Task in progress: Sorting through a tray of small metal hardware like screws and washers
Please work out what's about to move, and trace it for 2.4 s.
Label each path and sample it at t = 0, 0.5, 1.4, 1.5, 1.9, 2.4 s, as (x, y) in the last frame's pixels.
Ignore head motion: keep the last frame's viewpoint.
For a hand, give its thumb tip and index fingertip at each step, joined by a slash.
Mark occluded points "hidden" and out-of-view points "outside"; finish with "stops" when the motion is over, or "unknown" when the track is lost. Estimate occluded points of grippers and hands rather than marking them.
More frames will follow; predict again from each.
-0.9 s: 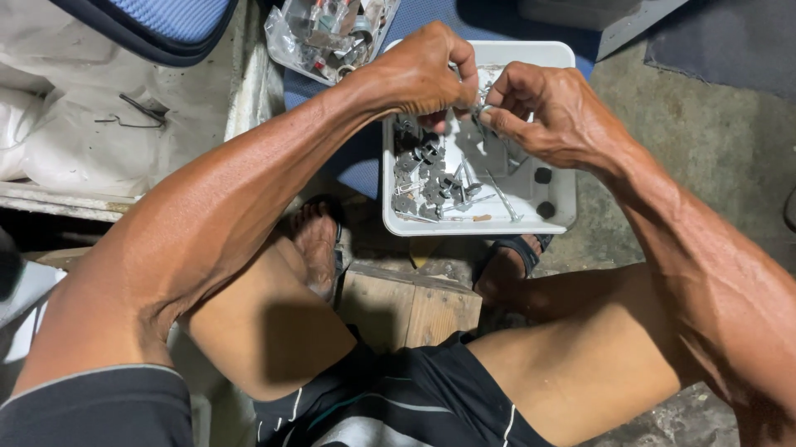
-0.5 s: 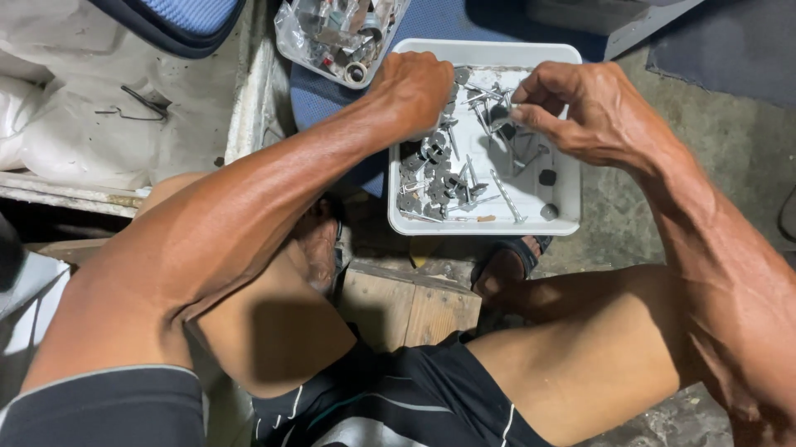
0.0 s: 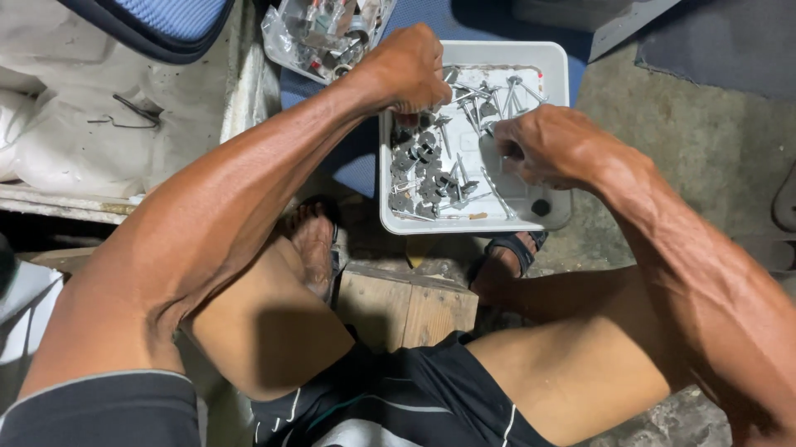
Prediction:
silver roofing nail: (490, 128) (510, 118) (496, 109) (494, 109) (486, 111) (478, 95)
left hand: (438, 101)/(433, 82) (421, 57)/(438, 82) (429, 85)/(435, 86) (432, 90)/(445, 97) (455, 89)/(451, 100) (474, 85)/(477, 88)
right hand: (520, 161)/(512, 158) (526, 124)/(513, 121) (501, 115)/(497, 111) (498, 115)/(493, 109) (491, 115)/(485, 112) (485, 98)/(493, 74)

